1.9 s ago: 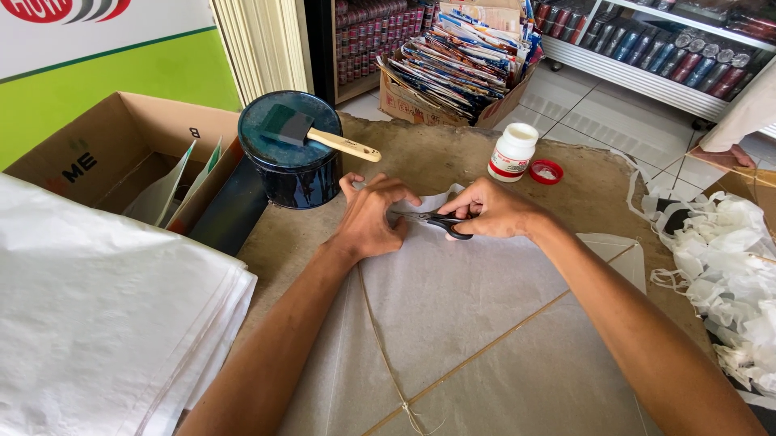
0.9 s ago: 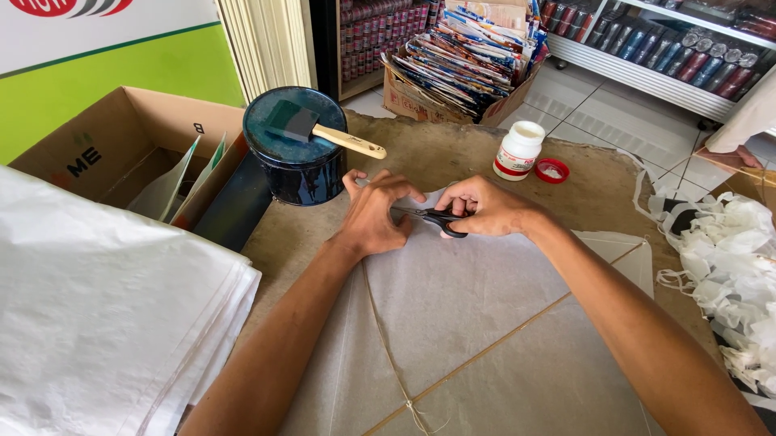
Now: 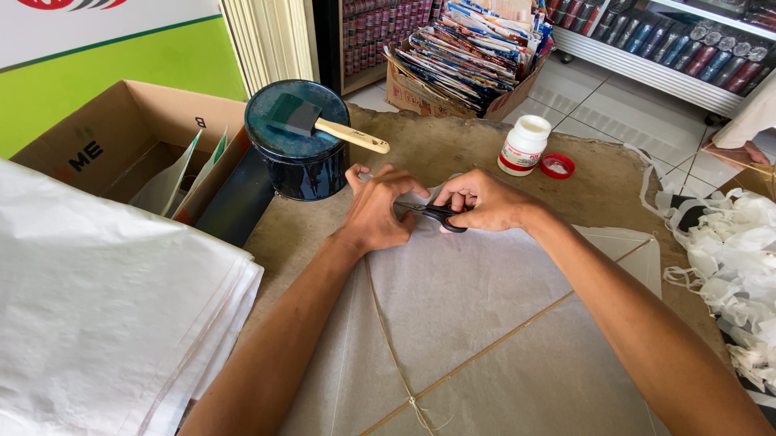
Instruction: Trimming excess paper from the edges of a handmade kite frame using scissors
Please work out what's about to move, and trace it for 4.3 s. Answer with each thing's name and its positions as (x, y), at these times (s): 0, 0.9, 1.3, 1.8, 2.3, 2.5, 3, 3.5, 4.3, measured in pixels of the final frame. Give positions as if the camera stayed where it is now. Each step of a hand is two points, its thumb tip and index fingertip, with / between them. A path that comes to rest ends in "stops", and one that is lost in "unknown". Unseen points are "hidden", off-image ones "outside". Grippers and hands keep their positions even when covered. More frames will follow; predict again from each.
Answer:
black-handled scissors: (435, 213) (428, 212) (428, 214) (432, 214) (431, 213) (430, 212) (429, 210) (428, 211) (465, 220)
left hand: (407, 218)/(426, 200) (409, 219)/(427, 199) (402, 213)/(422, 187) (383, 189)/(409, 169) (386, 180)/(409, 173) (387, 180)/(409, 174) (389, 178)/(409, 174) (379, 177)/(404, 174) (410, 192)/(422, 180)
right hand: (447, 227)/(435, 213) (435, 230)/(429, 211) (437, 232)/(427, 210) (438, 233)/(430, 211) (436, 232)/(429, 209) (436, 234)/(429, 211) (436, 233)/(431, 208) (438, 233)/(430, 210) (478, 238)/(462, 212)

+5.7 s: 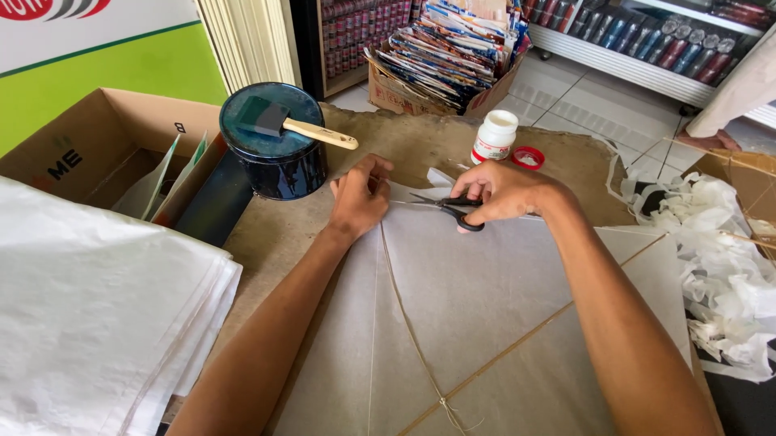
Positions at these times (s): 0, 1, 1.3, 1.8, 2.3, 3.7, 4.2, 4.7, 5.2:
black-handled scissors: (451, 207) (461, 207) (461, 201) (468, 200) (456, 196) (453, 195) stops
left hand: (382, 187)/(392, 172) (392, 199)/(400, 178) (392, 197)/(406, 175) stops
right hand: (460, 233)/(451, 207) (470, 225)/(457, 206) (470, 218)/(456, 202) (477, 218)/(459, 202) (460, 215)/(444, 197) (460, 214)/(444, 192) stops

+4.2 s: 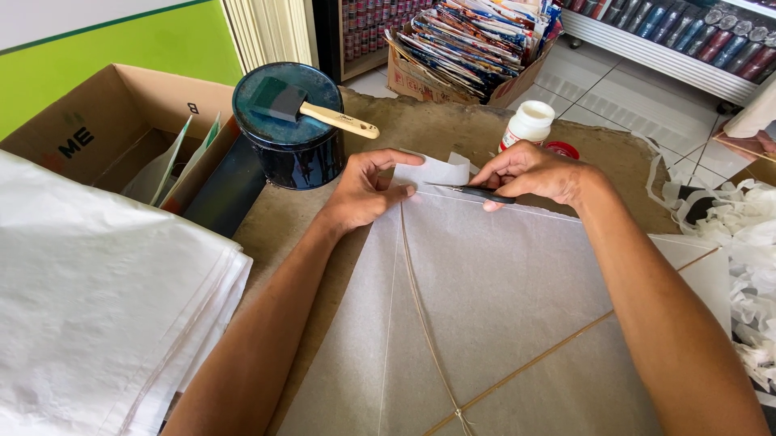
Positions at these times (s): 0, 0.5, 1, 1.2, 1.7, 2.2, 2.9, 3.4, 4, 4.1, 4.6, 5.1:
black-handled scissors: (479, 193) (478, 191) (474, 191) (472, 192) (471, 191) (468, 191) (463, 189) (459, 188) (453, 185) (453, 186) (448, 185) (445, 186)
right hand: (487, 211)/(472, 187) (488, 209)/(471, 185) (484, 210)/(469, 187) (482, 211)/(467, 187) (480, 209)/(465, 185) (478, 210)/(464, 186) (473, 208)/(459, 185) (465, 207)/(452, 187) (460, 207)/(447, 187) (461, 205)/(449, 185) (455, 206)/(443, 187) (454, 204)/(443, 186)

